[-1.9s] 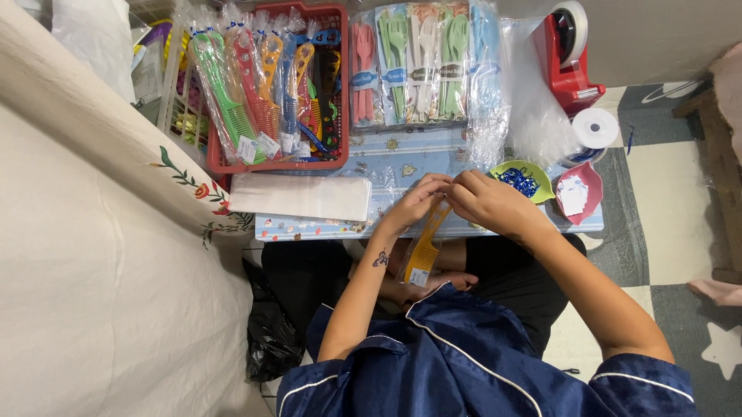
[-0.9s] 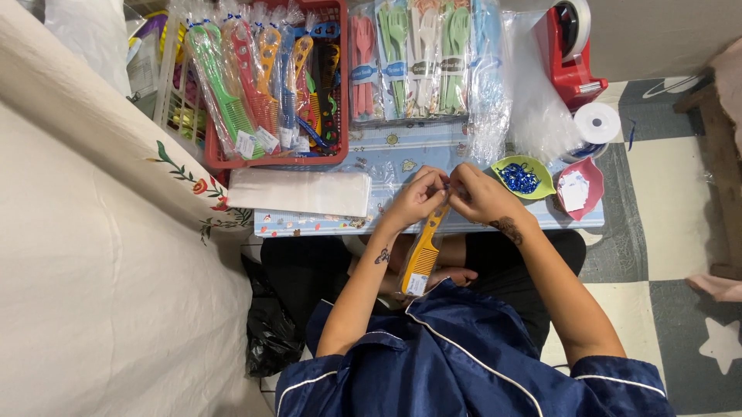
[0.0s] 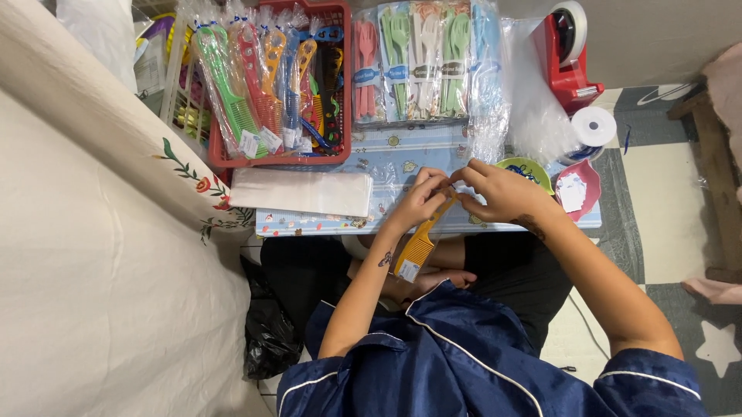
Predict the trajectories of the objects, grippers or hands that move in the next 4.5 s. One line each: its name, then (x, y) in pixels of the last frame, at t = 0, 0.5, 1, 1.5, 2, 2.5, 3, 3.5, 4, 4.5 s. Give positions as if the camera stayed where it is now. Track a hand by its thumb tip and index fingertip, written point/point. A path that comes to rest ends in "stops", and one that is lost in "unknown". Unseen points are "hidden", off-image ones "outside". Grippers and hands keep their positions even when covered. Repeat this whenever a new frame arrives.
left hand: (447, 194)/(452, 189) (445, 192)/(448, 193) (442, 192)/(439, 204) (442, 190)/(443, 197) (448, 196)/(443, 195) (449, 195)/(447, 195) (447, 196)/(444, 194) (453, 200)/(449, 198) stops
right hand: (461, 197)/(458, 181) (462, 202)/(454, 186) (450, 197)/(452, 191) (453, 192)/(452, 192) (451, 192)/(448, 191) (454, 192)/(458, 197) (455, 196)/(455, 162) (465, 191)/(462, 176) (466, 200)/(460, 190) (463, 198)/(456, 198)

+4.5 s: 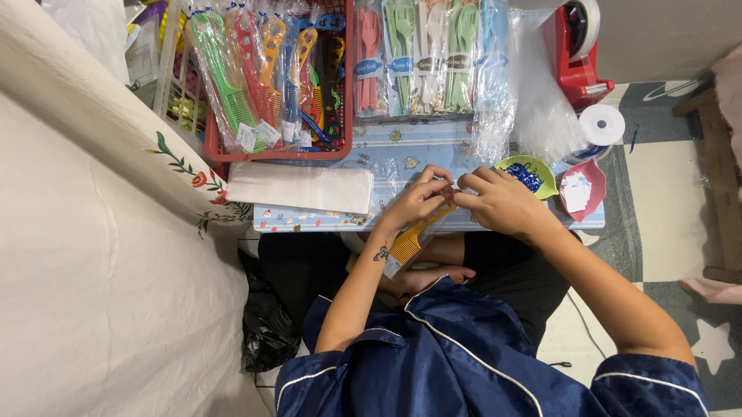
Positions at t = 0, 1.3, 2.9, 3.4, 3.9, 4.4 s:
yellow comb in clear sleeve: (414, 237) (211, 84) stops
left hand: (445, 197)/(453, 197) (185, 32)/(166, 2) unknown
right hand: (468, 196)/(461, 196) (478, 220)/(477, 197) (479, 231)/(476, 212) (496, 179)/(503, 157) (507, 140)/(504, 126) (431, 305)/(414, 297)

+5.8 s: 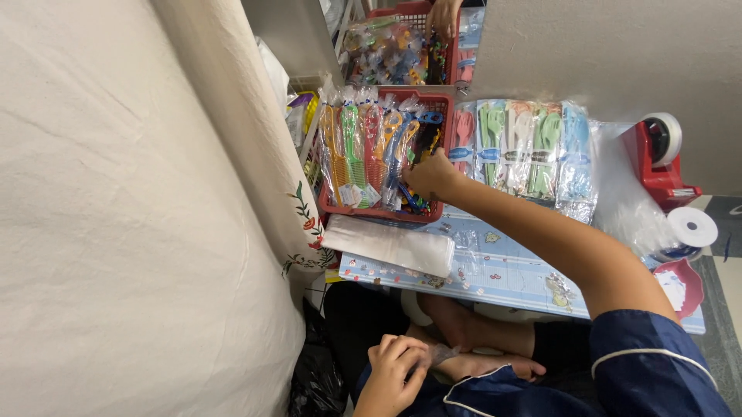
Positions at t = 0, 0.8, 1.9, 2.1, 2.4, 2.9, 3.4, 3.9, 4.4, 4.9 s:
black comb: (424, 151) (631, 388) outside outside outside outside (740, 293) (714, 255) (691, 245) (725, 249)
clear plastic sleeve: (436, 354) (452, 305) (610, 289) (606, 286) (603, 284) (603, 287) (609, 300) (582, 298) (564, 290) (560, 283)
left hand: (424, 369)/(429, 361) (454, 322)/(443, 312) (596, 306)/(582, 290) (594, 300)/(582, 287) (590, 299)/(577, 286) (592, 298)/(579, 287) (582, 299)/(593, 293) (567, 297)/(570, 294) (552, 295)/(561, 289) (563, 295)/(539, 291)
right hand: (422, 181)/(414, 170) (687, 413)/(660, 398) outside outside outside outside outside outside outside/(740, 216) outside

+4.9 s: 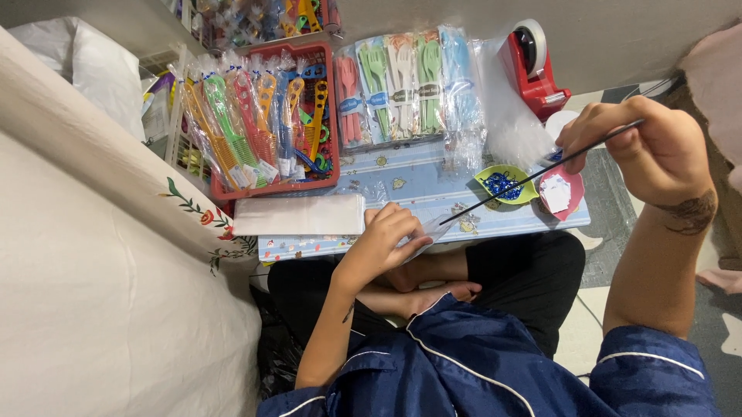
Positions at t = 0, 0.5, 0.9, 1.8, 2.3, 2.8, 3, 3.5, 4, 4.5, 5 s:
black comb: (537, 174) (474, 205) (429, 251) (417, 240) (429, 228) (431, 215) (420, 225) (416, 226) (417, 228) (414, 229) (412, 231)
clear plastic sleeve: (431, 232) (433, 237) (429, 247) (424, 236) (427, 226) (427, 210) (419, 220) (417, 222) (416, 221) (414, 222) (412, 226)
small white paper label: hidden hidden hidden hidden hidden hidden (562, 183) (504, 185) (437, 141) (425, 168) (424, 185)
left hand: (433, 244)/(417, 243) (434, 245)/(426, 235) (423, 235)/(425, 234) (417, 241)/(422, 235) (391, 194)/(401, 192) (402, 191)/(401, 179) (412, 199)/(414, 183) (423, 212)/(422, 189) (425, 210)/(420, 189) (425, 211)/(421, 194) (416, 202)/(418, 200)
right hand: (611, 139)/(591, 140) (523, 183)/(507, 180) (491, 225)/(467, 204) (632, 390)/(635, 393) (584, 183)/(579, 166) (558, 201)/(561, 182) (560, 200)/(560, 177) (519, 209)/(513, 188) (452, 149)/(445, 128) (432, 160)/(427, 153) (429, 175)/(429, 171)

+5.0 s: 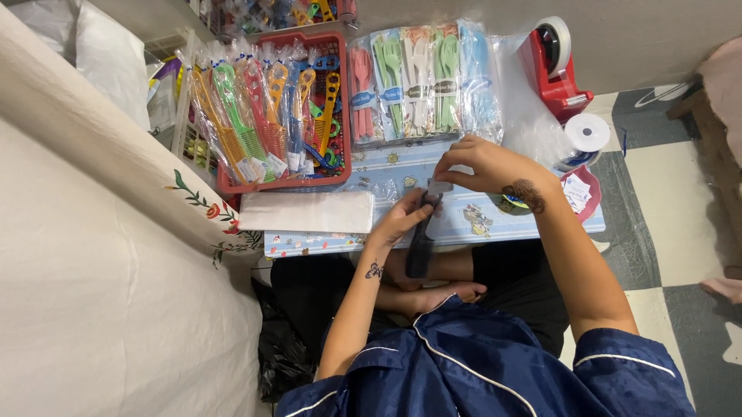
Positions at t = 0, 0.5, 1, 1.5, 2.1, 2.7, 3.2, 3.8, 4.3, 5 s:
black comb: (423, 234) (443, 224) (478, 267) (468, 268) (440, 293) (419, 289) (419, 320) (408, 317) (411, 335) (403, 316)
clear plastic sleeve: (424, 229) (443, 223) (478, 267) (470, 264) (442, 290) (423, 287) (422, 316) (412, 317) (415, 335) (406, 316)
small white paper label: (438, 188) (435, 203) hidden hidden (421, 312) (400, 304) (396, 344) (363, 320) (356, 325) (359, 317)
left hand: (429, 204)/(430, 202) (404, 186)/(432, 189) (373, 173)/(406, 134) (477, 259)/(492, 255) (470, 273)/(480, 289) (443, 270)/(460, 261) (430, 277)/(459, 330) (441, 310)/(447, 332) (432, 337)/(438, 359) (429, 297)/(439, 327)
right hand: (445, 177)/(445, 173) (453, 180)/(455, 174) (519, 255)/(517, 244) (499, 238)/(485, 211) (506, 254)/(467, 228) (483, 241)/(480, 236) (471, 282)/(472, 273) (488, 308)/(492, 297) (482, 358)/(494, 347) (476, 323)/(476, 307)

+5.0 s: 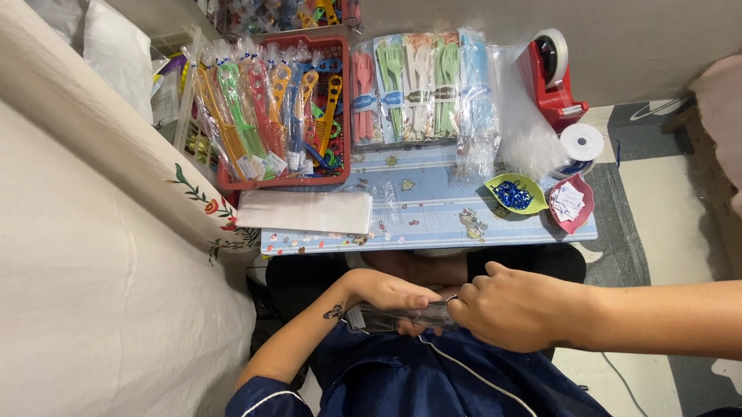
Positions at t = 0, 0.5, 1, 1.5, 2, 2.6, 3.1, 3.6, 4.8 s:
black comb: (400, 317) (399, 304) (415, 279) (403, 274) (400, 272) (425, 303) (402, 317) (407, 291) hidden
clear plastic sleeve: (403, 317) (404, 303) (419, 278) (407, 273) (405, 272) (428, 300) (406, 317) (411, 290) hidden
left hand: (426, 298)/(436, 329) (425, 287)/(442, 291) (431, 280)/(429, 277) (439, 278)/(429, 260) (441, 278)/(430, 254) (438, 301)/(430, 278) (432, 309)/(445, 324) (434, 294)/(431, 280) (449, 300)/(443, 295)
right hand: (473, 325)/(473, 310) (468, 298)/(471, 294) (467, 283)/(468, 278) (478, 270)/(454, 261) (472, 267)/(482, 284) (474, 278)/(473, 287) (469, 327)/(471, 316) (471, 292)/(462, 289) (465, 288)/(448, 275)

